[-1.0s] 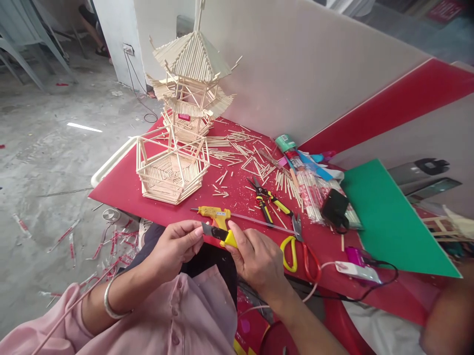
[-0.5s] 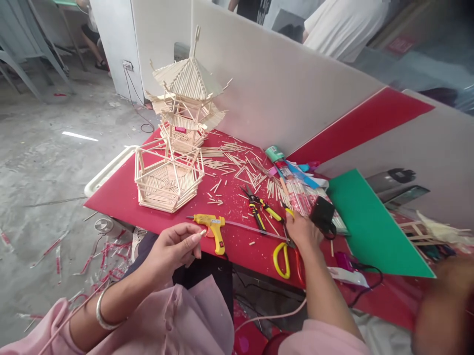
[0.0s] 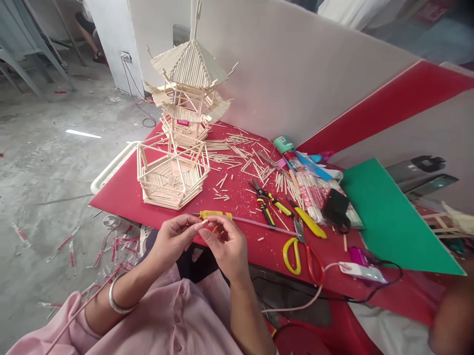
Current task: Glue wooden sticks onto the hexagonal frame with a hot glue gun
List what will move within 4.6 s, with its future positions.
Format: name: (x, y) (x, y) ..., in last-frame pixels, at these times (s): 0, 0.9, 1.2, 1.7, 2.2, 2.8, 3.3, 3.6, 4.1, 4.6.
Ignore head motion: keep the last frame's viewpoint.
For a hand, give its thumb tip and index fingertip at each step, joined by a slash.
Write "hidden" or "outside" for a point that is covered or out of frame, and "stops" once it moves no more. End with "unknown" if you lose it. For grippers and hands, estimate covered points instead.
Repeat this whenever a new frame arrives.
thin wooden stick: (203, 223) (184, 225) (165, 209) (164, 205) (155, 201) (167, 202) stops
left hand: (205, 224)/(203, 228) (186, 222)/(181, 226) (169, 206)/(172, 213) (167, 200)/(170, 212) (162, 196)/(165, 201) (164, 192)/(169, 202) stops
right hand: (200, 229)/(204, 222) (192, 220)/(190, 222) (185, 211)/(183, 214) (182, 213)/(180, 210) (181, 222)/(181, 230) (178, 203)/(182, 198) stops

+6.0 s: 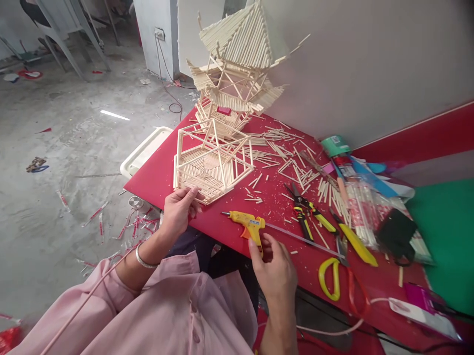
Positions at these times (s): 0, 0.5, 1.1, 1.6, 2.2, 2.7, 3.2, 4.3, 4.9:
yellow hot glue gun: (250, 225) (256, 225) (230, 235) (197, 215) (209, 222) (219, 241) (222, 241) (226, 240) (226, 240)
thin wooden stick: (194, 196) (196, 199) (196, 210) (192, 213) (189, 225) (188, 241) (188, 244) (188, 238) (188, 235)
left hand: (200, 186)/(202, 197) (201, 188)/(202, 196) (201, 203)/(202, 213) (193, 207)/(196, 218) (191, 225)/(193, 234) (189, 243)/(192, 249) (188, 242)/(191, 248) (193, 242)/(191, 250) (193, 238)/(191, 249)
right hand: (254, 241)/(263, 234) (256, 238)/(259, 233) (221, 230)/(239, 235) (208, 211)/(228, 212) (213, 217)/(228, 226) (218, 229)/(234, 237) (220, 230)/(236, 240) (224, 232)/(238, 244) (229, 236)/(239, 248)

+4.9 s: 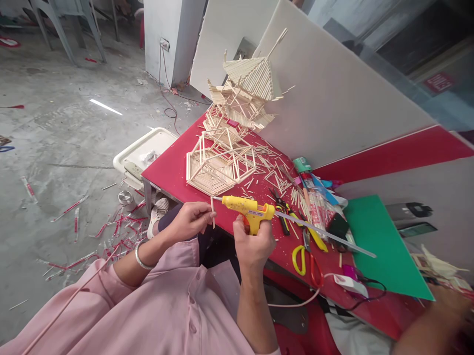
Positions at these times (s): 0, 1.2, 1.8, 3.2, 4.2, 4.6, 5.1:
yellow hot glue gun: (251, 210) (241, 203) (241, 201) (261, 227) stops
thin wooden stick: (213, 212) (208, 192) (208, 192) (214, 190) (222, 191) (221, 191) (218, 191)
left hand: (220, 212)/(213, 225) (210, 179)/(211, 190) (210, 179)/(212, 191) (217, 180)/(217, 190) stops
right hand: (241, 216)/(248, 226) (245, 210)/(249, 204) (244, 209)/(248, 204) (232, 213)/(234, 206) (236, 187)/(230, 185) (234, 188)/(228, 186) (225, 190)/(228, 186)

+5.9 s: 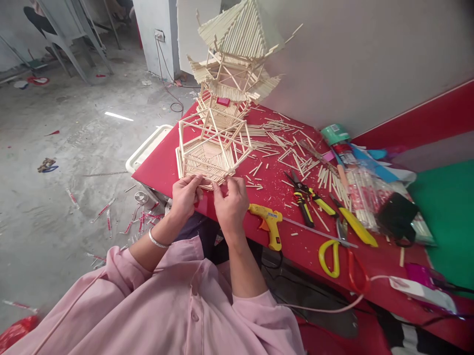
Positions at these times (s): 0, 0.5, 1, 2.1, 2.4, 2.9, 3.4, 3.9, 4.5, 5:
hexagonal wooden stick frame: (213, 152) (213, 152) (213, 152) (213, 152) (209, 154) (209, 161) stops
left hand: (204, 174)/(204, 181) (204, 175)/(204, 181) (203, 174)/(205, 183) (181, 178)/(183, 179) (184, 174)/(188, 172) (181, 171)/(183, 165) (178, 158)/(183, 160) (187, 163)/(187, 162) (187, 164)/(187, 165) (174, 159)/(184, 165)
right hand: (216, 181)/(220, 177) (217, 184)/(221, 177) (204, 203)/(203, 199) (226, 197)/(224, 191) (223, 177)/(219, 178) (231, 175)/(223, 175) (222, 191)/(222, 162) (220, 182)/(220, 171) stops

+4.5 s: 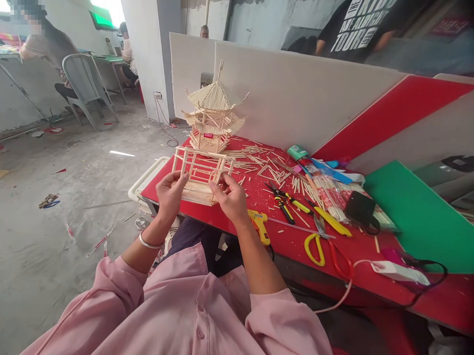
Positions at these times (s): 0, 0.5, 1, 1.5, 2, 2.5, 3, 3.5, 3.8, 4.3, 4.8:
yellow hot glue gun: (259, 222) (259, 222) (259, 222) (259, 222) (259, 222) (259, 222) (259, 222) (259, 222) (259, 222) (256, 219) (275, 212)
left hand: (188, 174)/(188, 176) (179, 170)/(186, 176) (188, 177)/(187, 174) (189, 178)/(187, 173) (189, 178)/(187, 173) (185, 177)/(186, 173) (183, 175)/(185, 173) (177, 169)/(186, 173) (172, 166)/(187, 173) (181, 172)/(185, 175) (178, 167)/(186, 171)
right hand: (210, 181)/(212, 182) (211, 182)/(211, 180) (212, 187)/(211, 177) (214, 183)/(212, 175) (214, 184)/(212, 175) (220, 182)/(213, 174) (220, 186)/(225, 181) (227, 184)/(219, 186) (239, 184)/(228, 195) (259, 230)/(262, 225) (263, 223)/(268, 219)

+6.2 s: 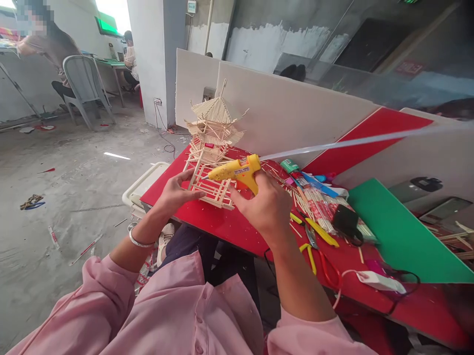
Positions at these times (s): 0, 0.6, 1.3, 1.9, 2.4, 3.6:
yellow hot glue gun: (241, 171) (225, 154) (264, 167) stops
right hand: (234, 185)/(247, 173) (228, 171)/(235, 157) (262, 182)/(271, 169) (266, 185)/(272, 173) stops

